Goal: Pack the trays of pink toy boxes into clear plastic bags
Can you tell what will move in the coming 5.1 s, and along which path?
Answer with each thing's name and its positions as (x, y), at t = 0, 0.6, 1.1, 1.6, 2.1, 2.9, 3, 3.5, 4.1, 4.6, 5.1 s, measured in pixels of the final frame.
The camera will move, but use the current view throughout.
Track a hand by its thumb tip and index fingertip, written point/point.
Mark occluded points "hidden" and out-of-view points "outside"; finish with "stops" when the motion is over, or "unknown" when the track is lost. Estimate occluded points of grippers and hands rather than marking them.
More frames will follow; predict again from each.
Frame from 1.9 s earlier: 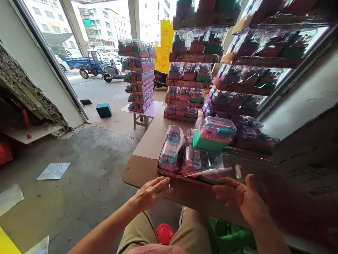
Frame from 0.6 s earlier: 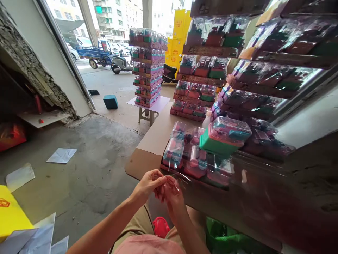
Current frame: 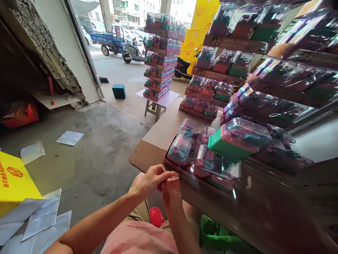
left hand: (172, 172)/(165, 178) (168, 167)/(161, 174) (170, 172)/(162, 176) (168, 174)/(160, 175) (166, 173)/(161, 174) (167, 173)/(161, 174) (167, 173)/(161, 175) (166, 173)/(161, 174) (166, 173)/(161, 174) (166, 171)/(160, 173) (185, 202)/(187, 186)
right hand: (169, 178)/(168, 177) (182, 209)/(179, 212) (264, 238)/(262, 236) (215, 192)/(212, 193) (224, 194)/(231, 191) (213, 183)/(233, 184) (219, 186)/(225, 188) (216, 185)/(227, 190) (216, 184)/(233, 184) (212, 182)/(232, 185) (219, 189)/(216, 191)

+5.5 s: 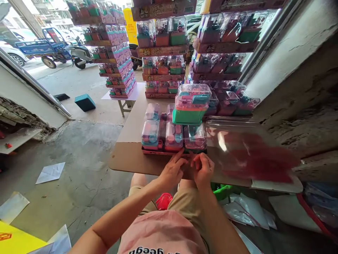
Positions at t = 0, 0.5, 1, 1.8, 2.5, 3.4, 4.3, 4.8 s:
left hand: (179, 169)/(189, 165) (181, 172)/(189, 168) (180, 168)/(188, 166) (179, 166)/(186, 165) (180, 166)/(187, 165) (183, 163)/(189, 160) (187, 158)/(189, 150) (188, 158)/(190, 151)
right hand: (200, 154)/(195, 164) (200, 153)/(196, 163) (198, 151)/(196, 162) (196, 151)/(194, 162) (205, 154)/(199, 165) (199, 152)/(194, 163) (185, 166)/(191, 167) (195, 167)/(194, 166)

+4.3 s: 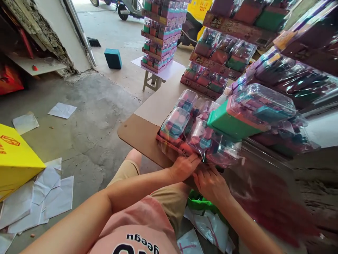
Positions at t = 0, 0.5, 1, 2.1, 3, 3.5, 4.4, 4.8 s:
left hand: (197, 165)/(202, 158) (198, 165)/(203, 159) (198, 166)/(205, 158) (192, 199)/(202, 185) (152, 147)/(149, 141) (164, 142)/(159, 145) (160, 140)/(156, 145) (160, 141)/(159, 143)
right hand: (194, 173)/(198, 176) (201, 178)/(199, 176) (201, 202)/(203, 207) (230, 196)/(238, 184) (214, 194)/(214, 207) (214, 174)/(210, 176) (213, 173)/(209, 175) (212, 172)/(208, 172)

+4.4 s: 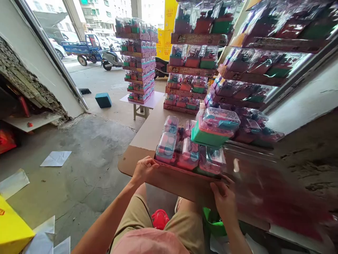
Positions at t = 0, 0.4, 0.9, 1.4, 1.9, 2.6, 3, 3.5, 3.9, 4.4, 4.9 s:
left hand: (158, 164)/(155, 169) (159, 164)/(158, 167) (159, 163)/(158, 166) (160, 163)/(159, 166) (159, 161)/(157, 165) (158, 161)/(156, 165) (159, 160)/(156, 165) (158, 159)/(155, 164) (156, 158)/(154, 161) (155, 157)/(156, 157) (155, 157)/(156, 160)
right hand: (212, 182)/(211, 185) (212, 181)/(210, 183) (212, 180)/(209, 182) (212, 182)/(211, 185) (211, 180)/(210, 184) (210, 178)/(209, 183) (210, 178)/(208, 182) (210, 178)/(211, 184) (213, 180)/(211, 180) (198, 184)/(181, 178) (227, 191)/(208, 185)

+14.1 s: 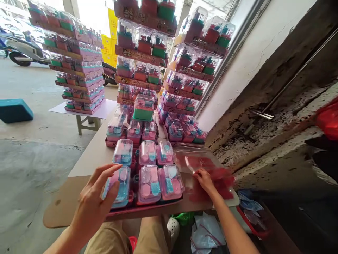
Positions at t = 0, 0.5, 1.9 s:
clear plastic bag: (203, 173) (209, 175) (208, 179)
left hand: (117, 182)/(121, 169) (195, 176)/(201, 166) (214, 160)/(206, 165)
right hand: (194, 175)/(196, 177) (199, 169)/(199, 172) (218, 163)/(216, 162)

